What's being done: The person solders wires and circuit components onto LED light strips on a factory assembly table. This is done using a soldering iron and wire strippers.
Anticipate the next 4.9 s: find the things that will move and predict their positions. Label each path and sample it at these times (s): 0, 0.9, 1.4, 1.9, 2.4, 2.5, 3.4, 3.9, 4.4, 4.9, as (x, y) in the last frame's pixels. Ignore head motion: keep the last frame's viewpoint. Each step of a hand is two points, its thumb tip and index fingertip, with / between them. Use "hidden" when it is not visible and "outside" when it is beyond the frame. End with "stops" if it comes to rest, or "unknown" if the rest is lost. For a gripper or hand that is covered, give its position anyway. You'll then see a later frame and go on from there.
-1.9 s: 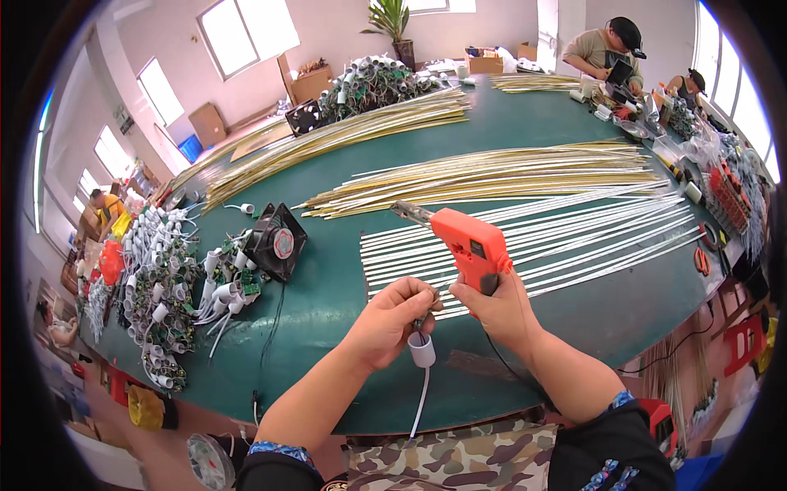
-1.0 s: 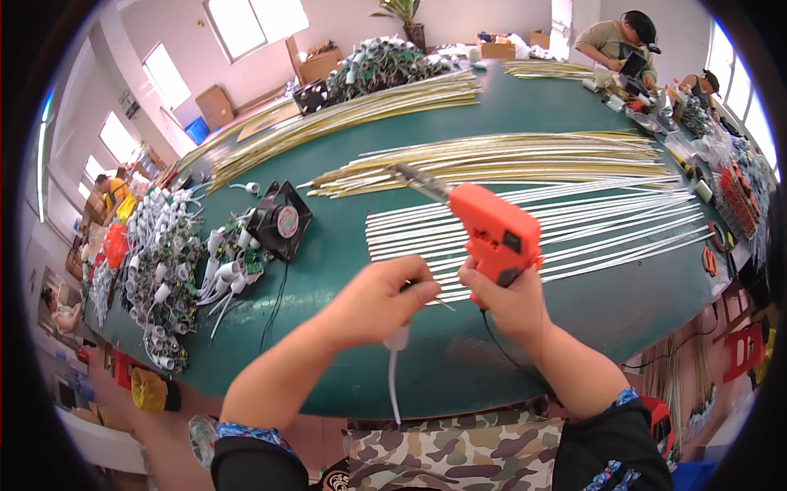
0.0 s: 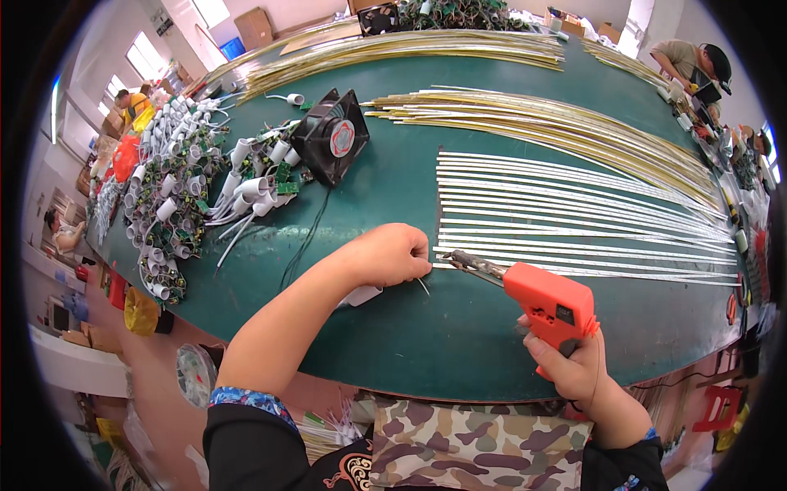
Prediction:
white cap with circuit board and cable: (363, 296) (367, 295) (361, 294) (356, 298) (360, 302) (361, 302) (362, 304) (362, 303) (338, 311) (353, 305)
left hand: (426, 267)/(415, 269) (420, 269)/(414, 271) (422, 268)/(412, 270) (420, 281)/(417, 273) (424, 270)/(417, 266) (424, 268)/(416, 264) (424, 264)/(415, 263) (422, 264)/(414, 264) (419, 283)/(422, 271) (423, 269)/(416, 265)

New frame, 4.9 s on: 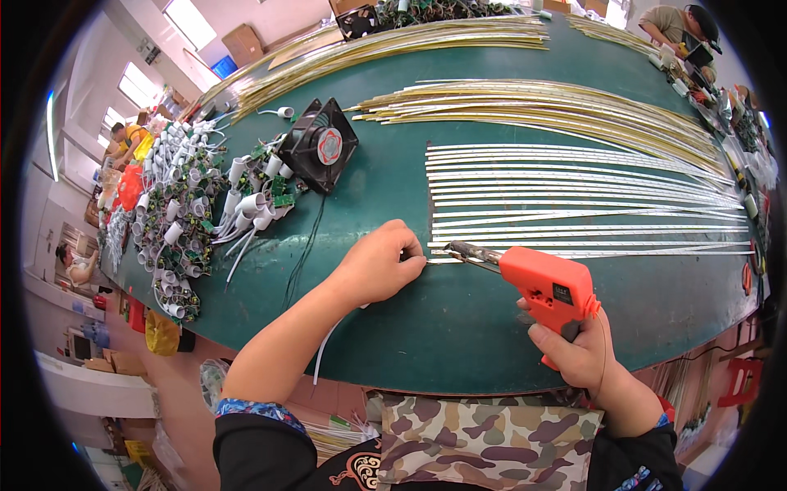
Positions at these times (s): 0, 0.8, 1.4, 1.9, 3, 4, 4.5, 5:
orange soldering gun: (545, 284) (531, 290) (545, 289) (558, 282) (571, 263) (557, 214) (538, 254) (604, 189)
white cap with circuit board and cable: (359, 307) (317, 363) (318, 366) (316, 374) (366, 290) stops
white cap with circuit board and cable: hidden hidden hidden hidden hidden (419, 304) (516, 311) (504, 311)
left hand: (421, 265)/(414, 262) (419, 261)/(410, 262) (418, 261)/(410, 263) (424, 258)/(415, 260) (297, 215)/(291, 205) (399, 222)/(427, 210) (503, 215)/(524, 212) (528, 255)/(529, 233)
right hand: (536, 332)/(536, 289) (524, 337)/(523, 306) (535, 335)/(532, 302) (547, 333)/(543, 302) (563, 309)/(559, 274) (513, 276)/(573, 172) (514, 270)/(587, 198) (545, 236)/(551, 213)

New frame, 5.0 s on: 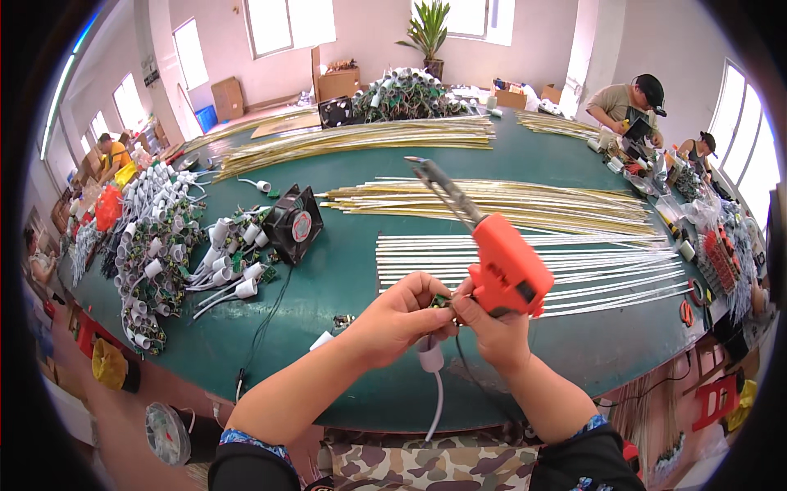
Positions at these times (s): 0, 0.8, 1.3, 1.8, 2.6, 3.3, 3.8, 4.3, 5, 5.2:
orange soldering gun: (505, 264) (551, 260) (494, 309) (468, 337) (454, 343) (456, 342) (463, 341) (453, 345) (470, 332) (473, 331)
white cap with circuit board and cable: (430, 355) (271, 226) (312, 324) (320, 327) stops
left hand: (446, 313)/(448, 299) (294, 242)/(294, 236) (364, 307)/(357, 311) (369, 320)/(362, 322) stops
right hand: (460, 301)/(465, 284) (512, 299)/(518, 281) (478, 356)/(477, 312) (465, 373)/(458, 346) (453, 378)/(451, 355) (453, 379)/(451, 349) (455, 379)/(454, 350) (451, 380)/(449, 347) (465, 368)/(462, 341) (467, 368)/(464, 340)

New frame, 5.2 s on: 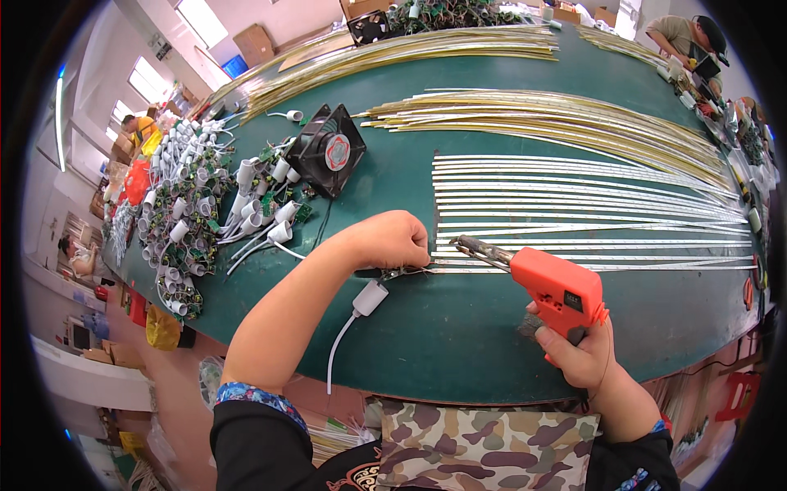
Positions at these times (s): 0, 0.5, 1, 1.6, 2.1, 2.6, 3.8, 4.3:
orange soldering gun: (556, 287) (559, 288) (557, 289) (555, 286) (551, 283) (538, 292) (546, 287) (550, 290)
white cap with circuit board and cable: (367, 272) (367, 271) (403, 254) (297, 258) (301, 264) (306, 261) stops
right hand: (544, 334)/(544, 297) (547, 334)/(547, 299) (546, 333)/(546, 299) (543, 332)/(543, 297) (540, 331)/(538, 297) (532, 336)/(526, 307) (537, 334)/(536, 301) (543, 333)/(540, 297)

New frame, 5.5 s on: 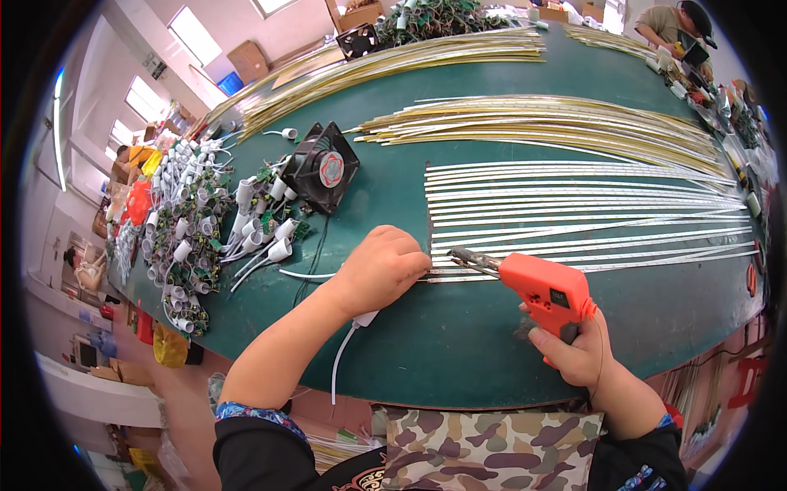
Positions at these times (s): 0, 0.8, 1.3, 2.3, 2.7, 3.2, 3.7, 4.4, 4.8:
orange soldering gun: (544, 288) (531, 298) (529, 302) (558, 288) (547, 291) (566, 285) (609, 248) (499, 343) (568, 308)
white cap with circuit board and cable: (365, 317) (365, 317) (365, 317) (365, 317) (364, 318) (392, 341) stops
white cap with circuit board and cable: (322, 277) (338, 268) (341, 268) (314, 276) (372, 304) (373, 319) stops
white cap with circuit board and cable: hidden hidden hidden hidden hidden (294, 222) (291, 245) (457, 336) (452, 332)
left hand: (420, 272)/(421, 268) (415, 276)/(427, 273) (416, 276)/(428, 272) (416, 284)/(423, 254) (388, 324)/(378, 262) (308, 239)/(297, 221) (285, 226)/(289, 206) (496, 245)/(513, 255) (504, 261)/(517, 270)
right hand: (538, 335)/(535, 296) (529, 343)/(524, 312) (526, 344)/(526, 315) (546, 334)/(545, 297) (543, 339)/(543, 299) (557, 334)/(554, 296) (588, 294)/(580, 262) (508, 318)/(529, 285) (525, 314)/(534, 286)

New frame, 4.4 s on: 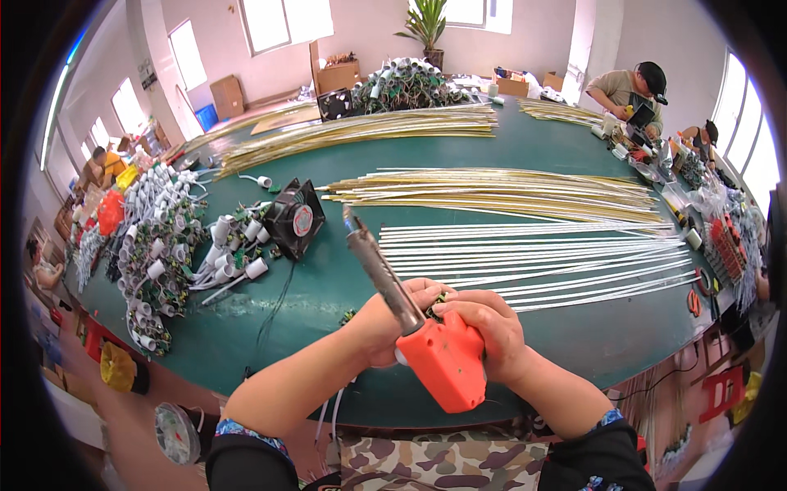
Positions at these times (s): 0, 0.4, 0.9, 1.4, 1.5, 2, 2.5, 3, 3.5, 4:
orange soldering gun: (437, 354) (491, 328) (541, 246) (541, 265) (522, 276) (493, 288) (486, 295) (469, 317) (454, 324) (455, 326)
white cap with circuit board and cable: (403, 352) (399, 351) (398, 359) (224, 289) (322, 321) (322, 320) (321, 322) (325, 324) stops
left hand: (434, 284)/(447, 293) (440, 296)/(451, 304) (434, 321)/(440, 313) (326, 279)/(322, 278) (348, 296)/(344, 300) (364, 287)/(363, 290) (370, 296)/(366, 301) (372, 306)/(364, 309) stops
right hand: (444, 340)/(454, 303) (458, 335)/(462, 311) (497, 283)/(506, 272) (499, 314)/(505, 288) (489, 327)/(493, 296) (473, 338)/(474, 298) (472, 344)/(470, 304) (465, 353)/(462, 329) (454, 361)/(451, 335) (455, 363)/(452, 337)

